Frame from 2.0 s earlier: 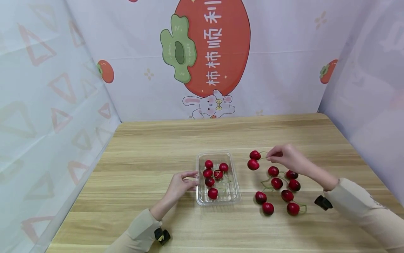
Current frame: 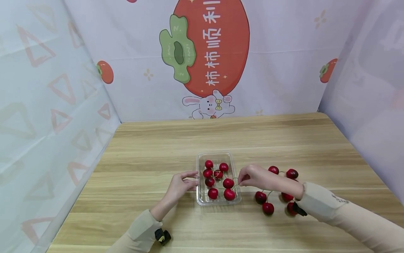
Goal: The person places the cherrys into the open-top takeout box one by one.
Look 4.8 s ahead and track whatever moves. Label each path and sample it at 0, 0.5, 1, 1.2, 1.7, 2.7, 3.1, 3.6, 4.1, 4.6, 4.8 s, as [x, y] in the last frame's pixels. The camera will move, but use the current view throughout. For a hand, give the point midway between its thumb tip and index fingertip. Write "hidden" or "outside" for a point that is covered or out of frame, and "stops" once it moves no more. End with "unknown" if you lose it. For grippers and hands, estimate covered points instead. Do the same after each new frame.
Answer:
pair of red cherries: [274, 172] [274, 172] [274, 172] [274, 172] [274, 172] [274, 172] [274, 172] [278, 184] [278, 185] [275, 182] [272, 180]
right hand: [240, 187] [238, 188] [243, 182] [247, 178] [256, 175] [261, 180] [263, 182] [263, 181] [263, 180] [264, 178] [264, 176]

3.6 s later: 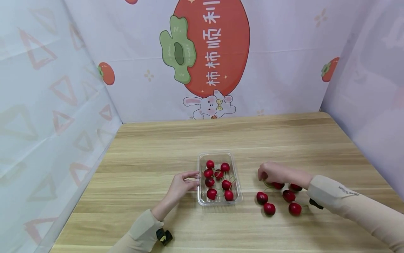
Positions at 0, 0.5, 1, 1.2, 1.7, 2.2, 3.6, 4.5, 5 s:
pair of red cherries: [278, 183] [278, 184] [275, 180] [273, 178] [269, 175] [264, 173] [233, 168] [224, 175] [223, 178]
right hand: [265, 181] [264, 180] [265, 178] [265, 176] [264, 170] [260, 168] [234, 163] [225, 170] [225, 174]

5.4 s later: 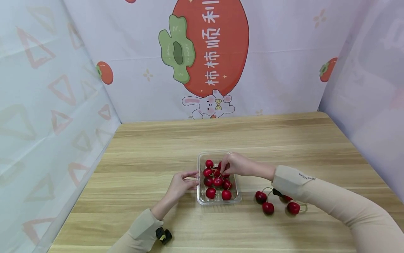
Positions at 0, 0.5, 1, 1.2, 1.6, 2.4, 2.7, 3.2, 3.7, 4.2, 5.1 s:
right hand: [223, 175] [225, 177] [230, 173] [234, 173] [244, 175] [259, 182] [263, 185] [269, 191] stops

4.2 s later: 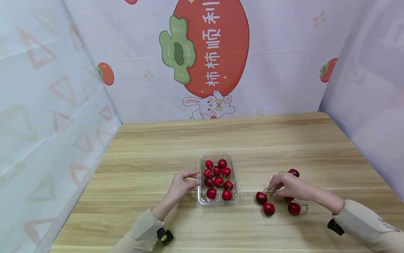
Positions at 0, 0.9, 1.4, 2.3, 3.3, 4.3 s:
pair of red cherries: [265, 203] [263, 200] [261, 193] [245, 183] [226, 183] [216, 189]
right hand: [272, 195] [271, 194] [270, 187] [257, 177] [235, 178] [223, 186]

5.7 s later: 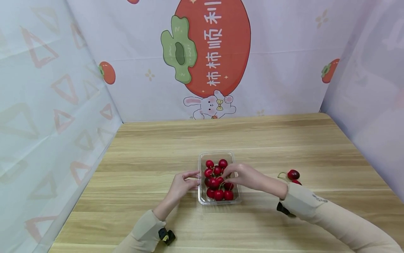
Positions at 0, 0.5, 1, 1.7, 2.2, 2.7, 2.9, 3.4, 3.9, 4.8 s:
right hand: [225, 182] [234, 176] [249, 173] [265, 171] [274, 171] [279, 173] [279, 173] [279, 176] [280, 176] [282, 175]

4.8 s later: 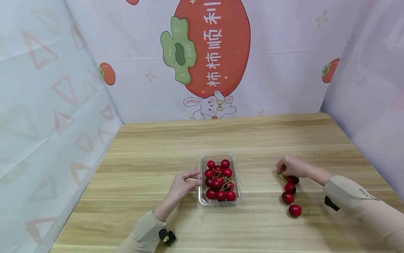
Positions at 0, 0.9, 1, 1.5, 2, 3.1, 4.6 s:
pair of dark red cherries: [292, 183] [291, 184] [289, 183] [276, 179] [267, 171] [238, 163] [220, 164]
right hand: [283, 175] [285, 172] [285, 172] [282, 169] [276, 162] [248, 154] [229, 155]

